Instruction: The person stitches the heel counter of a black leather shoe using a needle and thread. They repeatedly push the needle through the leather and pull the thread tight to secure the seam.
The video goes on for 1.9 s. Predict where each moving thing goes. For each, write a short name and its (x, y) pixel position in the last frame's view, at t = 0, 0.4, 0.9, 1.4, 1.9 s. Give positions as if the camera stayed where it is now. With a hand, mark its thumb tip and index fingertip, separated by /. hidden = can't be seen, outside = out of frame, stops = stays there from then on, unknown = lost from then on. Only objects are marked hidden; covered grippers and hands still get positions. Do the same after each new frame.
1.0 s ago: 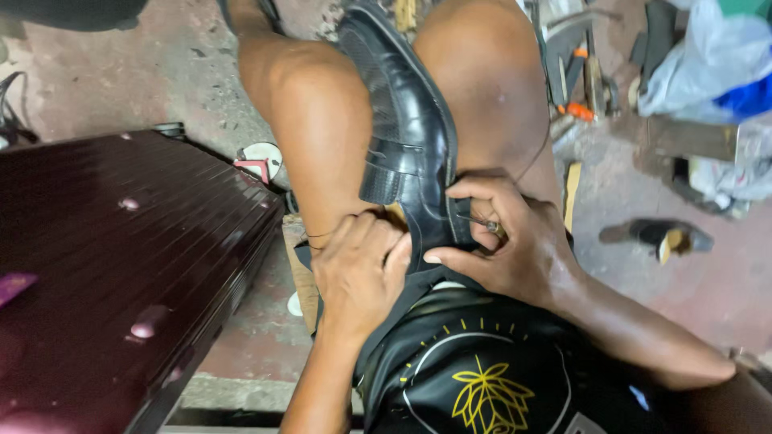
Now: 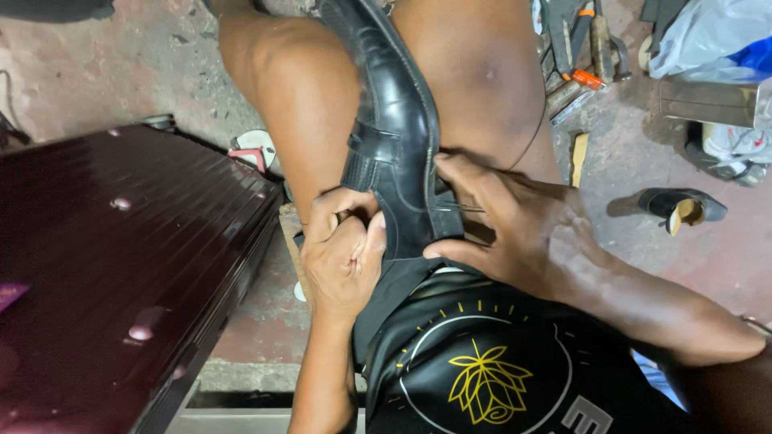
black leather loafer: (396, 130) (393, 130) (392, 137) (384, 143) (364, 145)
stitching awl needle: (474, 210) (485, 205) (544, 197) hidden hidden
dark sewing thread: (528, 145) (527, 140) (477, 208) (498, 118) (507, 174)
left hand: (377, 214)/(360, 243) (371, 239)/(371, 223) (382, 235)/(369, 238) (377, 230)/(370, 241) (403, 230)/(376, 249)
right hand: (440, 258)/(455, 162) (445, 246)/(461, 162) (505, 205)/(521, 217) (471, 178)/(486, 199) (646, 117)/(635, 127)

